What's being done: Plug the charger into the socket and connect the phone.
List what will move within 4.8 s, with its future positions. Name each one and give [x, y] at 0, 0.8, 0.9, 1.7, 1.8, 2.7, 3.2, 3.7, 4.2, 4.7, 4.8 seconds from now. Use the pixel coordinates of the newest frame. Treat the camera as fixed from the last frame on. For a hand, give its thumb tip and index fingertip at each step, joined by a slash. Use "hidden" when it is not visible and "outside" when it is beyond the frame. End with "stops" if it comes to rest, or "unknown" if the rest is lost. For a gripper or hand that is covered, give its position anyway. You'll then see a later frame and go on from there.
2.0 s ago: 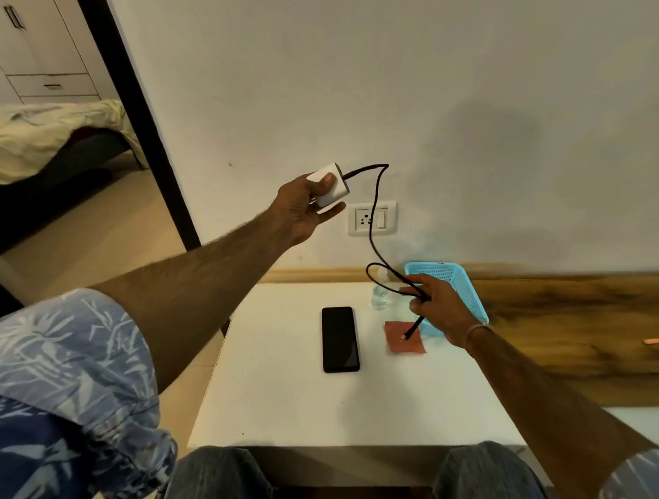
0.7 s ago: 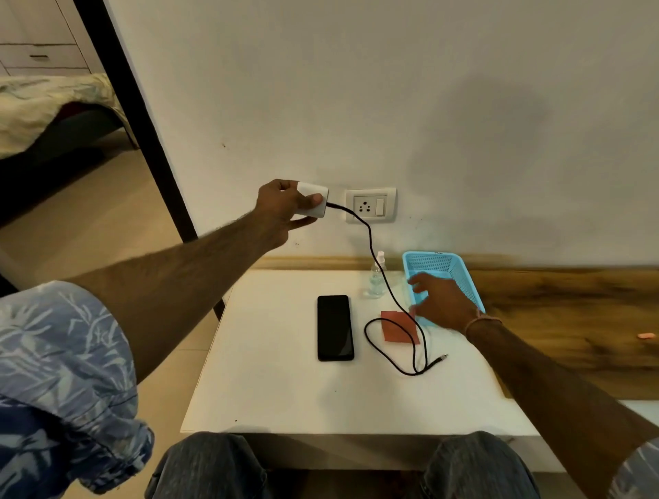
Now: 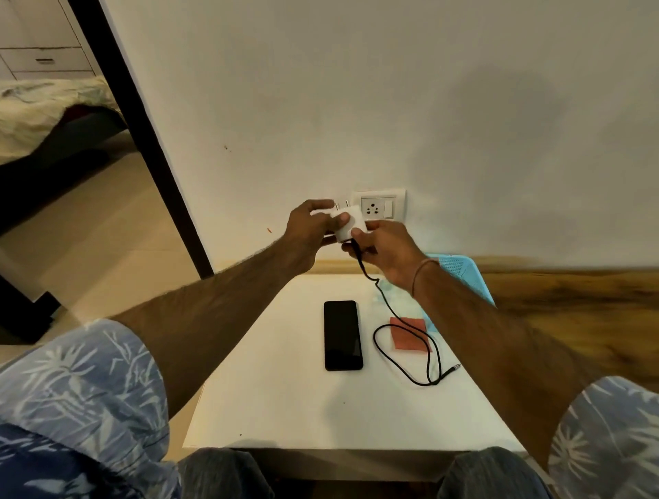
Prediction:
white charger adapter: [349, 222] [374, 220] stops
black charging cable: [407, 326] [398, 325] [398, 325] [397, 326] [399, 327] [406, 330] [409, 330] [400, 290] [391, 251] [381, 243] [379, 242]
black smartphone: [343, 334] [343, 334] [343, 334] [343, 334] [343, 334] [343, 334] [343, 335] [348, 324] [329, 296] stops
left hand: [347, 221]/[335, 208] [372, 234]/[360, 220] [370, 233]/[359, 219] [372, 226]/[359, 218] [372, 226]/[358, 217] [315, 352]/[362, 340] [325, 356]/[366, 344] [348, 354]/[364, 309] [350, 311]/[324, 273] [346, 303]/[320, 271] [346, 303]/[319, 271]
right hand: [354, 236]/[354, 230] [376, 222]/[387, 221] [375, 221]/[387, 220] [373, 215]/[383, 217] [373, 216]/[383, 217] [459, 380]/[448, 366] [445, 372]/[444, 366] [393, 304]/[394, 304] [350, 267]/[355, 266] [338, 268]/[344, 265] [337, 269]/[344, 266]

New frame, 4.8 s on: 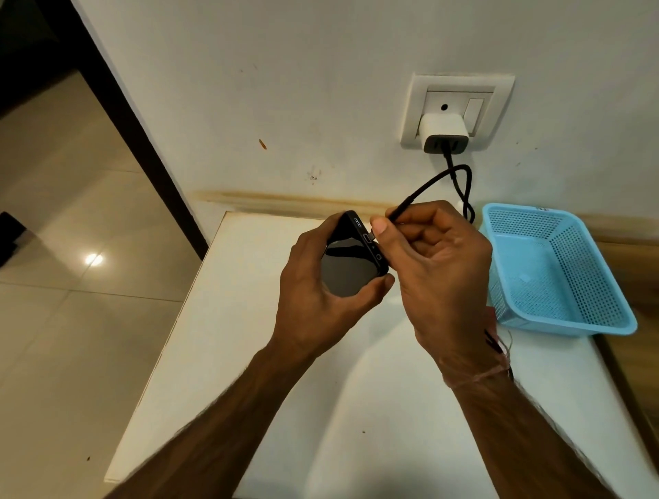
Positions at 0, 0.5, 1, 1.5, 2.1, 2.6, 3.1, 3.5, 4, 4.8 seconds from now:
black charging cable: [461, 173] [456, 176] [454, 176] [456, 177] [457, 243] [437, 266] [453, 303] stops
black smartphone: [352, 255] [355, 255] [358, 253] [357, 252] [342, 275] [316, 265] [316, 231] [315, 230] [318, 231] [307, 232]
left hand: [387, 280]/[342, 218] [390, 278]/[345, 218] [395, 274]/[349, 218] [390, 276]/[346, 216] [325, 316]/[311, 255] [295, 290]/[295, 244] [299, 254]/[295, 214] [298, 251]/[296, 211] [299, 253]/[287, 199] [349, 312]/[344, 269]
right hand: [382, 219]/[394, 213] [378, 224]/[389, 220] [378, 225]/[390, 221] [375, 255]/[386, 235] [384, 288]/[399, 273] [336, 300]/[343, 246] [336, 258]/[342, 224] [336, 256]/[345, 219] [338, 262]/[351, 206] [477, 163]/[476, 141]

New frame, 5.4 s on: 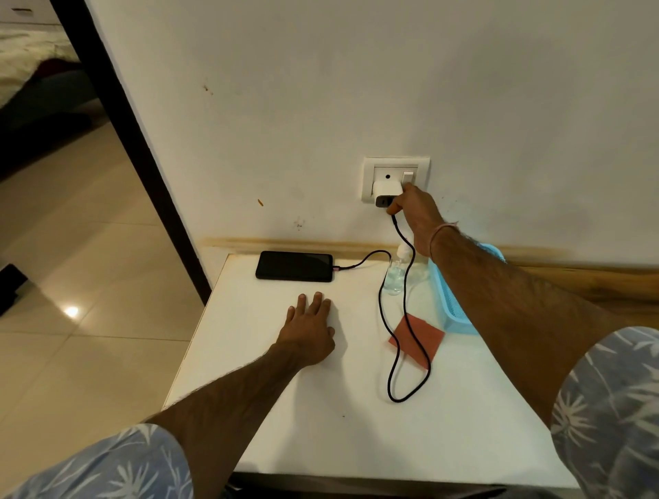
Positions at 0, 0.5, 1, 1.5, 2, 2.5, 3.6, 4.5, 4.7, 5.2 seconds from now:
black charging cable: [406, 319] [406, 319] [406, 319] [409, 326] [381, 355] [330, 314] [320, 306] stops
left hand: [329, 326]/[325, 295] [330, 327]/[325, 296] [329, 328]/[325, 296] [402, 370]/[388, 343] [324, 359]/[332, 348] [264, 300]/[266, 294] [295, 286]/[294, 257] stops
right hand: [390, 214]/[393, 197] [390, 214]/[392, 194] [390, 214]/[392, 199] [429, 315]/[417, 307] [397, 327]/[385, 314] [354, 282]/[343, 271] [334, 268]/[337, 263] stops

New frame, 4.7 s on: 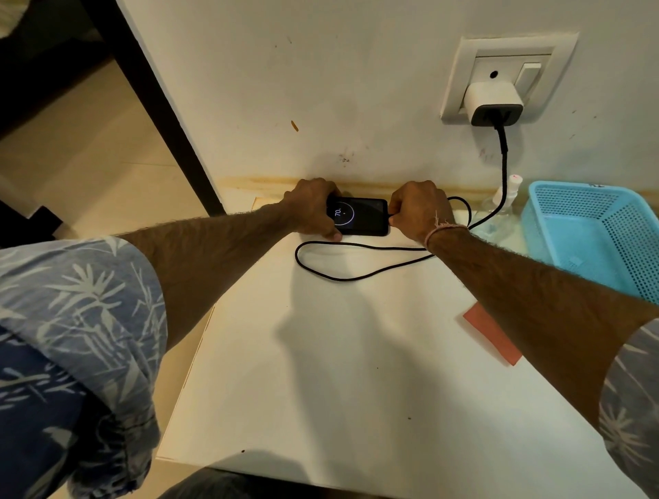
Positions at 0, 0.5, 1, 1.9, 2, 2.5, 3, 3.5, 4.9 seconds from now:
black charging cable: [379, 271] [379, 271] [379, 271] [352, 266] [355, 271] [575, 265] stops
small clear spray bottle: [500, 210] [500, 210] [500, 210] [500, 210] [500, 210] [500, 210] [514, 202] [612, 137] [581, 188]
red square cloth: [496, 332] [496, 332] [496, 332] [496, 332] [496, 332] [496, 332] [496, 332] [496, 332] [518, 330]
left hand: [340, 239]/[333, 199] [338, 239]/[334, 199] [329, 251]/[323, 221] [307, 262]/[295, 231] [307, 265]/[290, 230] [480, 267]/[479, 266] [511, 225]/[512, 216] [613, 150]/[589, 161] [513, 303]/[487, 288]
right hand: [391, 215]/[391, 210] [391, 217]/[393, 210] [377, 269]/[378, 237] [363, 257]/[356, 234] [366, 264]/[362, 240] [503, 258]/[505, 248] [507, 220]/[496, 218] [594, 158]/[576, 159] [581, 256]/[599, 226]

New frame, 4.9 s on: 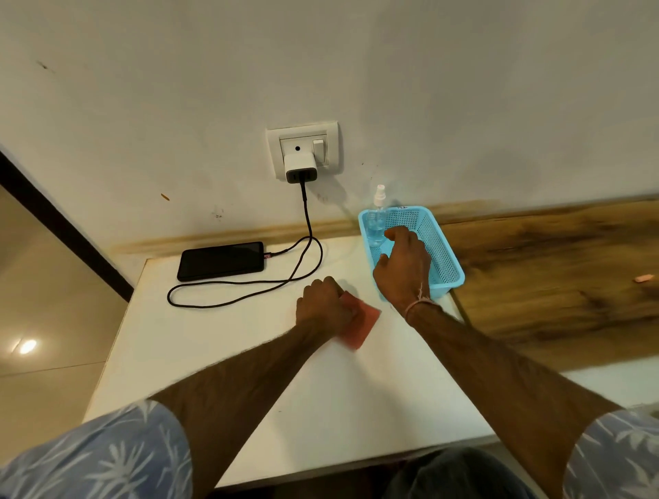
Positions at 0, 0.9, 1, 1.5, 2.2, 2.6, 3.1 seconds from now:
red square cloth: [356, 321] [390, 241] [395, 239] [393, 241] [390, 238] [397, 238] [398, 233]
left hand: [353, 302]/[339, 295] [368, 235]/[354, 238] [376, 242]/[350, 233] [381, 265]/[377, 245] [380, 265]/[376, 242] [381, 262]/[375, 240] [377, 259]/[354, 230]
right hand: [384, 259]/[387, 237] [406, 256]/[385, 224] [416, 251]/[391, 224] [402, 249]/[394, 242] [385, 248]/[387, 236] [393, 262]/[383, 237] [390, 248]/[385, 239]

